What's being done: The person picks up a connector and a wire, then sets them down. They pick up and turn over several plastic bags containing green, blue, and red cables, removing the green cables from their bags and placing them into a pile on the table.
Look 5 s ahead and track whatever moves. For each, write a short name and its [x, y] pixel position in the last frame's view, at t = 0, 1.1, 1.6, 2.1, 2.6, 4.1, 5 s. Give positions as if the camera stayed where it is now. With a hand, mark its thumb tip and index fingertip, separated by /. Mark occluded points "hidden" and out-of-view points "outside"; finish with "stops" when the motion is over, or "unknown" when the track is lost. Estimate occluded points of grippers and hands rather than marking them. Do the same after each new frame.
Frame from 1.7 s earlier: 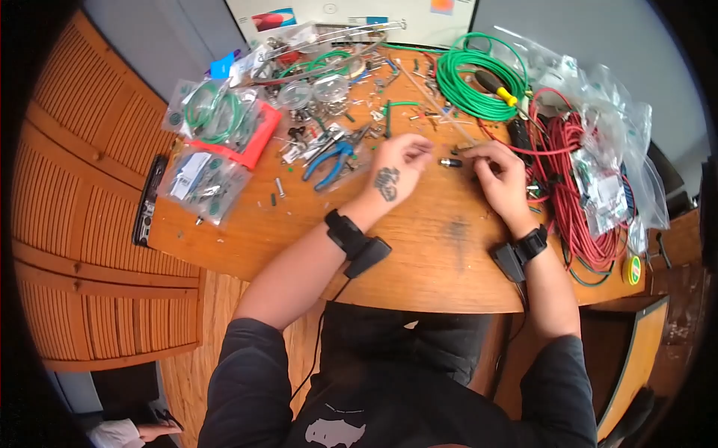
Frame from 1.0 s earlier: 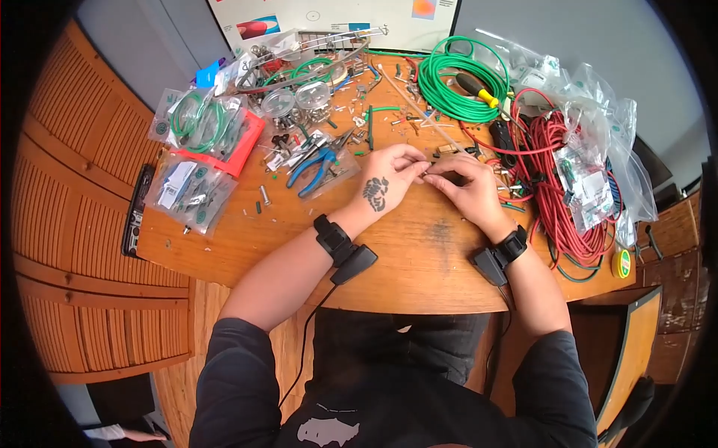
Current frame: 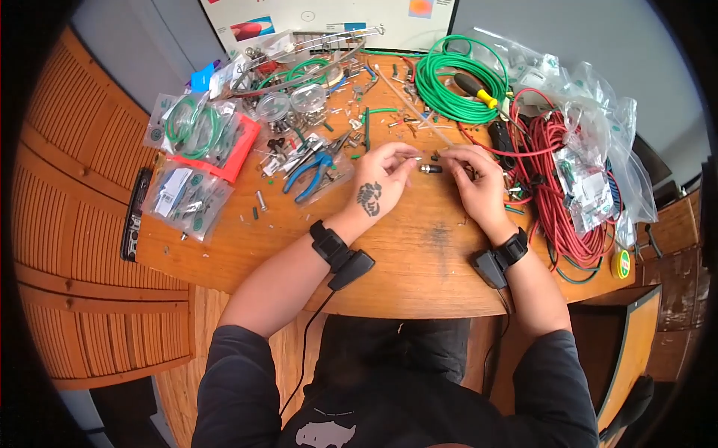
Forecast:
black and silver connector: [431, 169] [440, 169] [436, 168] [436, 167] [435, 167] [436, 170] [449, 165]
short wire piece: [414, 159] [427, 168] [422, 169] [420, 167] [419, 167] [420, 168] [367, 137]
left hand: [414, 161]/[416, 155] [420, 170]/[424, 165] [421, 172]/[420, 167] [419, 177]/[420, 165] [418, 174]/[418, 165] [417, 169]/[420, 163] [369, 142]/[370, 135]
right hand: [448, 166]/[446, 152] [438, 176]/[433, 163] [439, 176]/[437, 162] [439, 173]/[436, 157] [437, 175]/[435, 157] [436, 177]/[436, 161] [447, 173]/[445, 156]

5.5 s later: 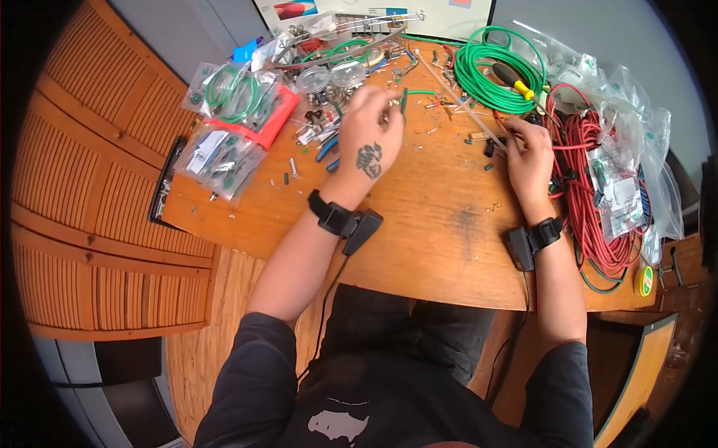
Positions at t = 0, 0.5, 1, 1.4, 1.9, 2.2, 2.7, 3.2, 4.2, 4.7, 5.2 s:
clear labeled plastic bag: [215, 157] [215, 157] [209, 147] [418, 115] [426, 127] [451, 141] [459, 142] [459, 140] [462, 145] [460, 143] [475, 145]
blue cable: hidden hidden hidden [417, 91] [427, 113] [454, 123] [465, 131] [464, 129] [463, 135] [465, 131] [480, 143]
clear labeled plastic bag: hidden hidden hidden [437, 159] [471, 148] [490, 152] hidden hidden hidden hidden hidden
left hand: [395, 109]/[398, 102] [176, 158]/[176, 162] [189, 150]/[183, 145] [400, 105]/[375, 62] [418, 109]/[408, 88] [424, 125]/[424, 98] [435, 129]/[429, 114] [435, 125]/[430, 113] [440, 137]/[438, 125] [435, 131]/[436, 109] [447, 140]/[449, 117]
right hand: [511, 136]/[510, 123] [502, 148]/[495, 136] [493, 153]/[483, 145] [519, 134]/[475, 114] [492, 134]/[493, 117] [492, 138]/[497, 108] [483, 141]/[476, 123] [493, 135]/[480, 135] [480, 139]/[471, 132] [474, 144]/[456, 135] [458, 163]/[458, 136]

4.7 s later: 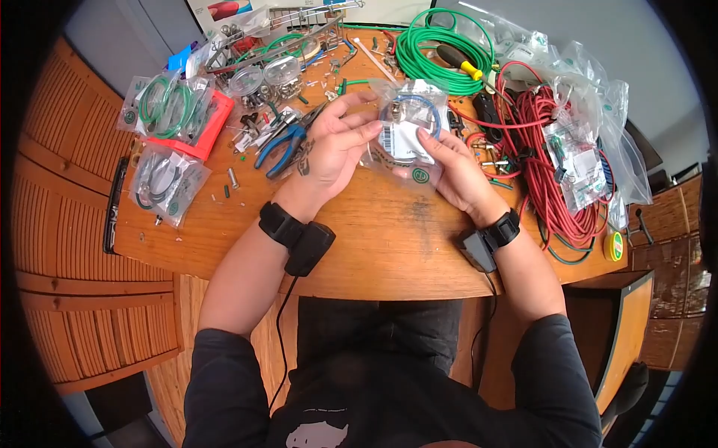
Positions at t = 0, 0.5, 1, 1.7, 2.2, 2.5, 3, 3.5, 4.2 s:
clear labeled plastic bag: [407, 132] [424, 132] [409, 138] [394, 132] [406, 115] [426, 97] [410, 99] [339, 99] [362, 35]
blue cable: [411, 119] [427, 130] [401, 127] [350, 119] [286, 82] [310, 88] [343, 109] [346, 113] [351, 122]
clear labeled plastic bag: hidden hidden hidden [433, 130] [431, 143] [424, 144] [431, 147] [425, 135] [422, 130]
left hand: [378, 123]/[377, 98] [392, 130]/[392, 106] [363, 100]/[360, 95] [246, 68]/[253, 71] [202, 79]/[208, 77] [245, 70]/[251, 65] [348, 123]/[339, 135] [316, 84]/[325, 78] [354, 65]/[358, 64]
right hand: [422, 132]/[402, 124] [406, 153]/[404, 125] [398, 170]/[396, 145] [410, 160]/[408, 157] [426, 139]/[422, 123] [443, 118]/[439, 105] [430, 129]/[443, 98] [439, 127]/[423, 112] [439, 132]/[455, 112]

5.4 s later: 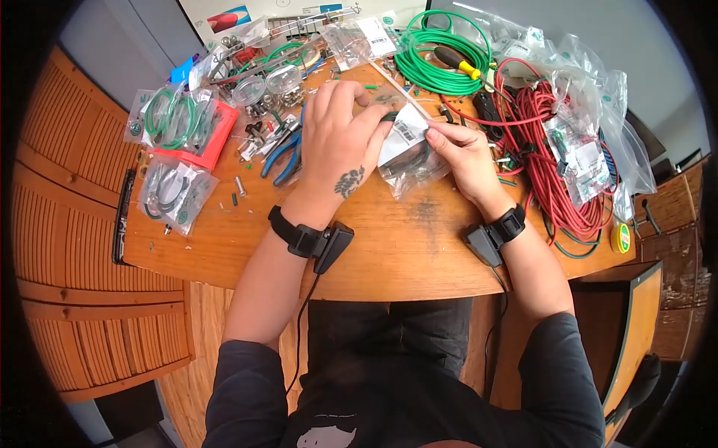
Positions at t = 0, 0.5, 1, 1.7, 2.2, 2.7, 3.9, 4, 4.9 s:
clear labeled plastic bag: [404, 146] [399, 144] [399, 152] [441, 97] [438, 93] [419, 87] [402, 123] [391, 123] [392, 35]
dark green cable: [402, 143] [378, 107] [366, 93] [318, 87] [368, 129] [398, 128] [367, 113] stops
left hand: [386, 128]/[384, 109] [363, 93]/[345, 95] [345, 94]/[329, 107] [291, 74]/[300, 91] [356, 114]/[355, 94] [369, 109]/[374, 106] [368, 100]/[374, 101] [362, 97]/[360, 95] [297, 88]/[297, 78]
right hand: [427, 135]/[418, 127] [424, 132]/[423, 123] [425, 133]/[424, 128] [470, 108]/[489, 87] [465, 113]/[464, 94] [439, 125]/[443, 93] [449, 136]/[436, 102] [443, 148]/[424, 114] [458, 128]/[447, 102]

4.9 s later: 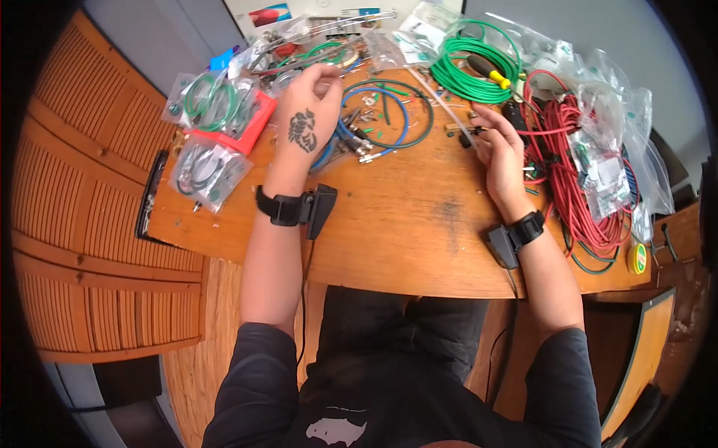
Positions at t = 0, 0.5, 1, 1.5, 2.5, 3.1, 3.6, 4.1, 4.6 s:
clear labeled plastic bag: [210, 172] [212, 168] [382, 90] [429, 120] [443, 120] [462, 108] [481, 102] [408, 89] [395, 47]
dark green cable: [202, 170] [273, 141] [394, 109] [450, 123] [437, 97] [352, 61] [404, 128] [397, 132] [397, 132]
left hand: [336, 83]/[337, 75] [210, 178]/[212, 165] [349, 52]/[351, 46] [411, 106]/[425, 69] [387, 85]/[385, 85] [315, 63]/[313, 64] [420, 146]/[414, 155] [388, 88]/[394, 86] [328, 89]/[326, 83]
right hand: [485, 133]/[476, 108] [476, 137]/[467, 111] [471, 130]/[430, 125] [466, 124]/[453, 141] [453, 140]/[456, 114] [471, 124]/[477, 107] [501, 112]/[506, 99] [476, 125]/[481, 99] [478, 127]/[478, 104]

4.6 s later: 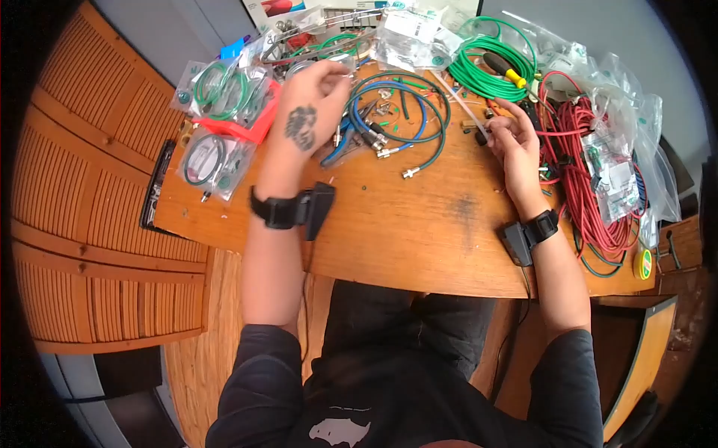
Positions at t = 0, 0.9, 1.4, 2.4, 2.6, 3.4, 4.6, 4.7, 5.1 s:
clear labeled plastic bag: [215, 164] [225, 166] [280, 104] [472, 122] [483, 117] [478, 118] [415, 59] stops
dark green cable: [205, 160] [215, 154] [270, 104] [434, 117] [371, 70] [405, 145] [410, 138] stops
plastic bag with red cable: hidden hidden [228, 160] [228, 160] [228, 160] [228, 160] [220, 158] [218, 158] [281, 108]
left hand: [347, 80]/[345, 73] [230, 162]/[219, 153] [250, 83]/[254, 83] [419, 90]/[418, 81] [365, 61]/[358, 54] [395, 87]/[393, 85] [226, 175]/[217, 160] [223, 174]/[216, 164] [214, 64]/[219, 68]
right hand: [495, 125]/[496, 102] [488, 130]/[488, 104] [481, 137]/[473, 113] [506, 115]/[487, 106] [519, 114]/[502, 112] [520, 107]/[498, 100] [488, 129]/[482, 110] [488, 130]/[481, 111] [483, 134]/[471, 122]

